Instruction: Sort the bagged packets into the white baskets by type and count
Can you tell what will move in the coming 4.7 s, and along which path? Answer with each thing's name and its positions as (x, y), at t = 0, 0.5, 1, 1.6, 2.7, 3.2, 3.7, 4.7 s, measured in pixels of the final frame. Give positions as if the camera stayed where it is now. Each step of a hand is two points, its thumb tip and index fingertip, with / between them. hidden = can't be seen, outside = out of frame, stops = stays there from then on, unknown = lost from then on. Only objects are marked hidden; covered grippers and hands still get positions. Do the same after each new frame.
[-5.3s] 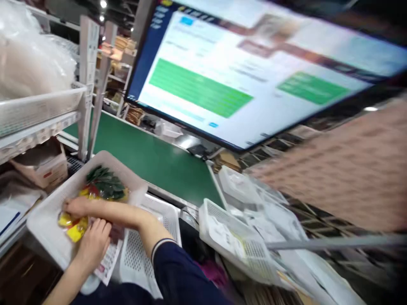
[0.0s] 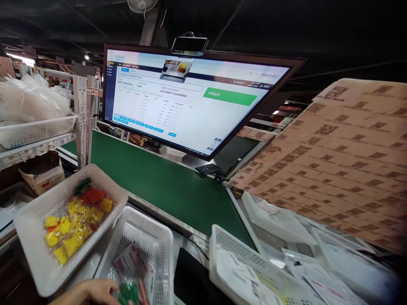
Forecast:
bunch of green packets: (129, 293) (134, 288) (116, 301) outside outside (112, 292) (115, 284) (103, 302)
green packet in clear bag: hidden hidden hidden (157, 282) (143, 247) (143, 247) (143, 247) hidden
green packet in clear bag: hidden hidden hidden hidden (155, 290) (147, 263) (147, 263) hidden
green packet in clear bag: hidden hidden hidden hidden hidden hidden (142, 278) (150, 242)
left hand: outside/(117, 304) outside (124, 299)/(122, 303) outside/(124, 304) (121, 303)/(120, 299) (118, 278)/(116, 274) (117, 269)/(117, 264) (121, 291)/(118, 289)

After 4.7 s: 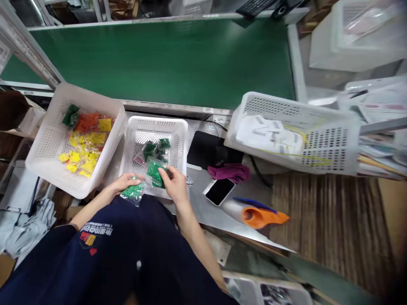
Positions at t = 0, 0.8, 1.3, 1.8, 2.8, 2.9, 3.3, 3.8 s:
pink and white printed card: (142, 158) (144, 153) (220, 158) (206, 173) stops
bunch of green packets: (132, 191) (128, 184) (138, 176) (148, 168) hidden hidden hidden hidden
green packet in clear bag: (156, 173) (162, 152) (162, 152) (162, 152) hidden hidden hidden hidden
small bunch of green packets: (71, 116) (71, 116) (71, 116) (71, 116) (84, 131) (79, 125) (80, 124) (112, 154)
left hand: (143, 183)/(142, 181) (134, 173)/(129, 175) unknown
right hand: (159, 167)/(160, 171) (143, 163)/(142, 155) (212, 178)/(224, 174) (153, 171)/(158, 162) (169, 166)/(179, 156) (169, 170)/(178, 160) (165, 174)/(170, 167) (140, 168)/(140, 146)

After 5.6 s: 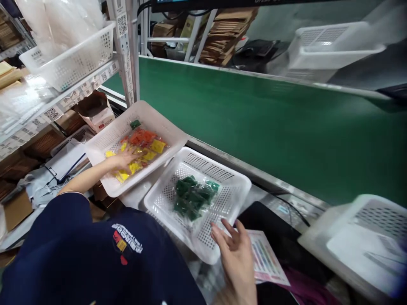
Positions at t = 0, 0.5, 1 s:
bunch of yellow packets: (130, 159) (121, 142) (159, 186)
left hand: (133, 171)/(142, 154) (123, 146)/(120, 130) (149, 191)/(159, 191)
right hand: (212, 225)/(233, 217) (199, 217)/(206, 208) (183, 190)/(196, 170)

